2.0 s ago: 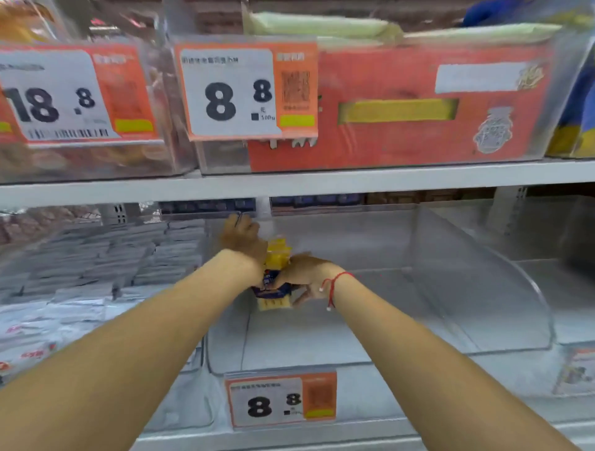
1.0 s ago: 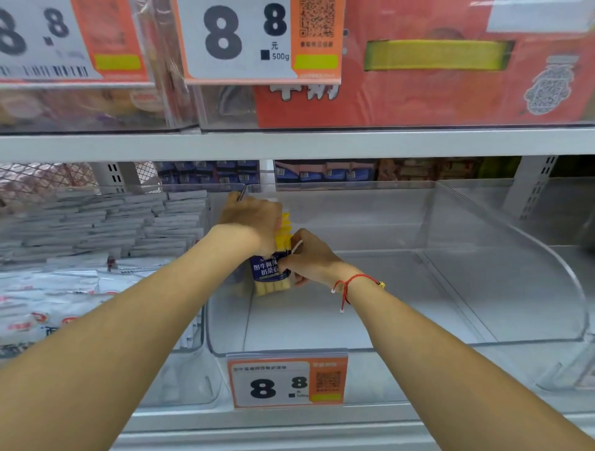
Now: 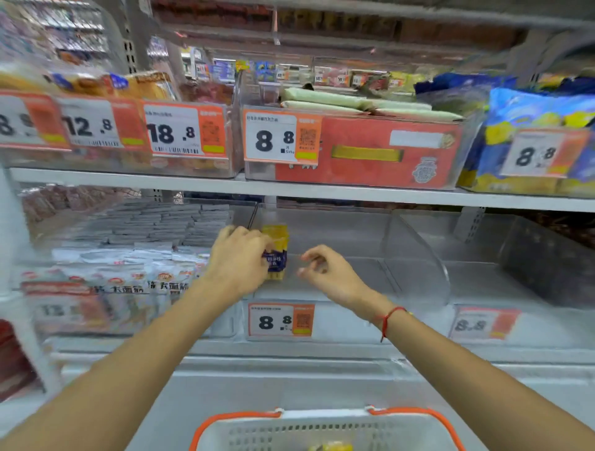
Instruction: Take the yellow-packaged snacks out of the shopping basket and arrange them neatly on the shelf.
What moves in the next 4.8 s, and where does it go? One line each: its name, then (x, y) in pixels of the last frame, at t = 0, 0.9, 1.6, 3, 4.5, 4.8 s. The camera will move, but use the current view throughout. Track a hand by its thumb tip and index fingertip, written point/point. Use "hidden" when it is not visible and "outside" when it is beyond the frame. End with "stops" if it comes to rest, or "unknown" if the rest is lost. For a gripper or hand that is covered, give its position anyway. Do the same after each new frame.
left hand: (265, 254)/(277, 242) outside outside outside outside outside
right hand: (296, 269)/(299, 259) outside outside outside outside outside

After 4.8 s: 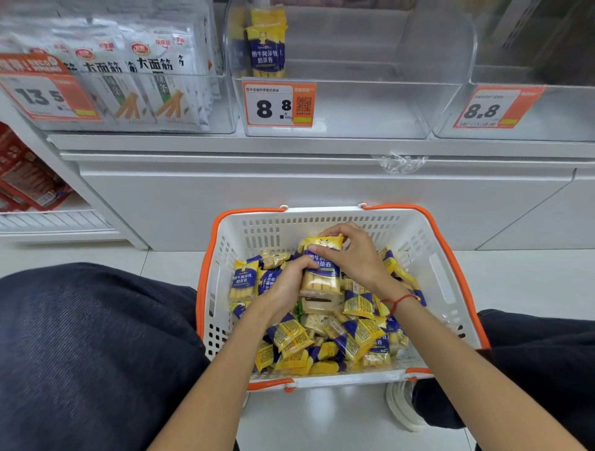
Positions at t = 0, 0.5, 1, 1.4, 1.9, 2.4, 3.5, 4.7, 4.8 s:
stack of yellow and blue snack packs: (322, 267) (314, 175) (286, 0) (281, 20) (272, 63) (266, 66) stops
yellow and blue snack pack: hidden hidden hidden hidden hidden hidden (271, 280) (271, 274) (272, 260)
left hand: (317, 264)/(327, 266) (310, 179)/(327, 182) (287, 19)/outside (274, 28)/outside (254, 47)/(255, 26) (255, 35)/(261, 19) (290, 172)/(296, 166) (274, 279)/(264, 271) (272, 265)/(268, 261)
right hand: (309, 245)/(318, 234) (316, 168)/(307, 163) (287, 18)/outside (286, 48)/(290, 19) (263, 69)/(280, 62) (271, 61)/(280, 49) (333, 188)/(320, 190) (297, 342)/(285, 330) (295, 330)/(290, 327)

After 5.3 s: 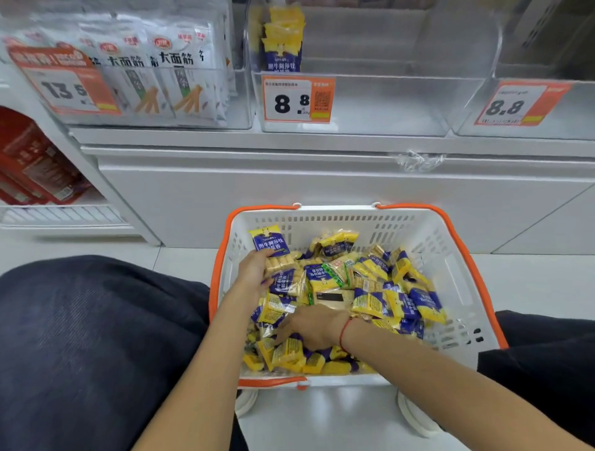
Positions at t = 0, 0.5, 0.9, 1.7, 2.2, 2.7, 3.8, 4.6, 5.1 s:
yellow and blue snack pack: (272, 248) (288, 231) (304, 236) hidden hidden hidden hidden hidden hidden
yellow and blue snack pack: hidden (337, 229) (324, 232) (314, 243) (305, 245) (300, 245) hidden hidden hidden
stack of yellow and blue snack packs: hidden hidden hidden hidden (363, 275) (350, 240) (314, 75) (287, 78) (281, 83)
left hand: (273, 248)/(275, 249) (281, 232)/(283, 232) (301, 235)/(312, 241) (313, 241)/(317, 243) (303, 244)/(302, 242) (295, 242)/(297, 245) (312, 69)/(315, 63) (280, 72)/(276, 14) (272, 53)/(271, 27)
right hand: (307, 335)/(272, 338) (342, 229)/(334, 226) (333, 228)/(338, 214) (356, 323)/(356, 282) (370, 258)/(366, 260) (354, 232)/(347, 224) (318, 67)/(304, 49) (283, 83)/(302, 69) (287, 85)/(291, 82)

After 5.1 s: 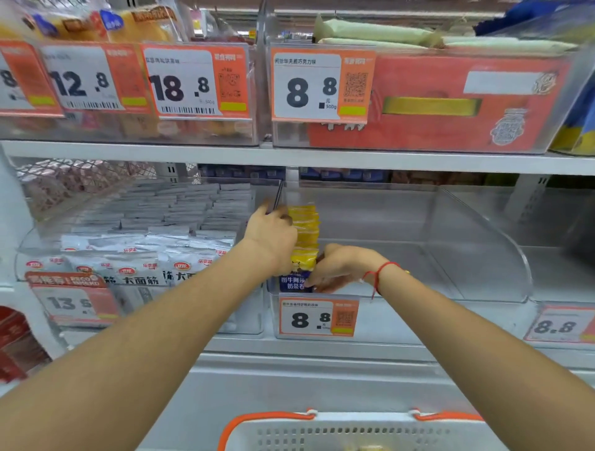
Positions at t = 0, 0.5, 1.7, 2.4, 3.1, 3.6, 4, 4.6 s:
left hand: (289, 257)/(289, 232) (291, 254)/(292, 237) outside outside outside outside outside outside
right hand: (303, 284)/(306, 277) (309, 273)/(316, 268) outside outside outside outside outside outside

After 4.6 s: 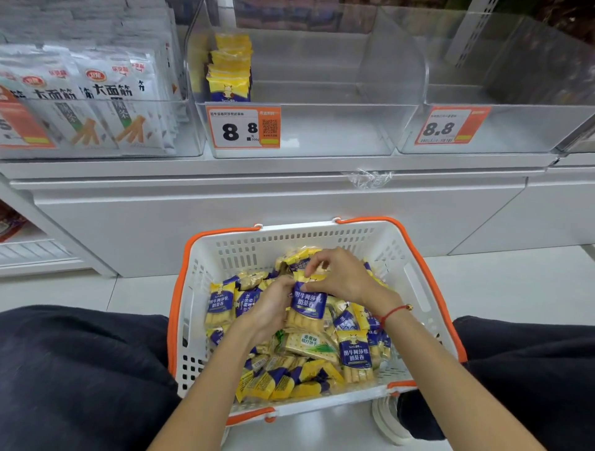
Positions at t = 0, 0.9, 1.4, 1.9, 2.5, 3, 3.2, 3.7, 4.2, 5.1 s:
yellow and blue snack pack: (308, 302) (316, 320) (298, 305) (279, 281) hidden hidden hidden hidden hidden hidden
yellow and blue snack pack: (355, 354) (355, 354) (345, 358) (301, 269) (272, 102) (226, 19) (230, 67) (226, 88) (232, 98) (229, 98)
left hand: (295, 281)/(312, 289) (316, 311)/(325, 319) (296, 298)/(307, 303) (277, 273)/(297, 277) (274, 114)/(277, 116) (241, 47)/outside (237, 83)/(227, 57) (215, 77)/(224, 67) (218, 83)/(213, 81) (284, 258)/(287, 251)
right hand: (299, 286)/(305, 276) (324, 285)/(323, 275) (345, 349)/(357, 338) (304, 263)/(305, 256) (277, 105)/(265, 107) (238, 37)/(235, 5) (242, 83)/(244, 69) (237, 82)/(242, 104) (237, 92)/(231, 79) (324, 282)/(314, 288)

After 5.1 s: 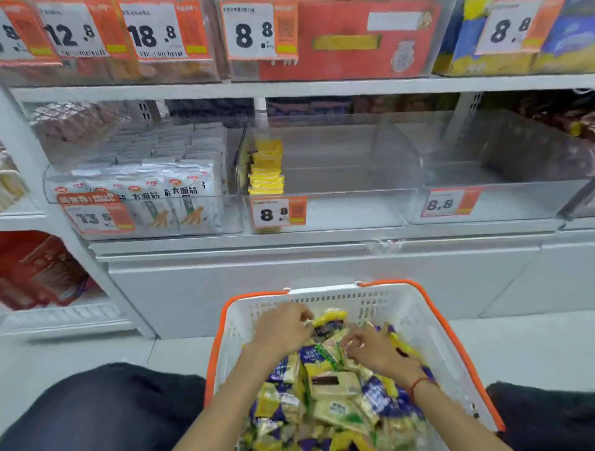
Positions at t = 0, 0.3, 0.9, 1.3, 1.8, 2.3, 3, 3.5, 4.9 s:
yellow and blue snack pack: hidden hidden (304, 398) (319, 333) (309, 322) (298, 320) hidden hidden hidden
yellow and blue snack pack: hidden hidden (339, 419) (354, 341) (358, 323) (320, 325) (328, 324) (303, 331) hidden
left hand: (311, 322)/(313, 315) (310, 413)/(309, 423) (305, 379)/(303, 380) (316, 331)/(324, 332) (315, 311)/(309, 317) (304, 318)/(319, 325) (318, 311)/(331, 318) (295, 324)/(306, 329) (315, 318)/(323, 324)
right hand: (349, 347)/(339, 352) (346, 424)/(339, 399) (345, 396)/(343, 400) (368, 321)/(360, 324) (371, 290)/(368, 310) (326, 320)/(316, 302) (331, 314)/(339, 326) (399, 396)/(393, 366) (317, 328)/(325, 328)

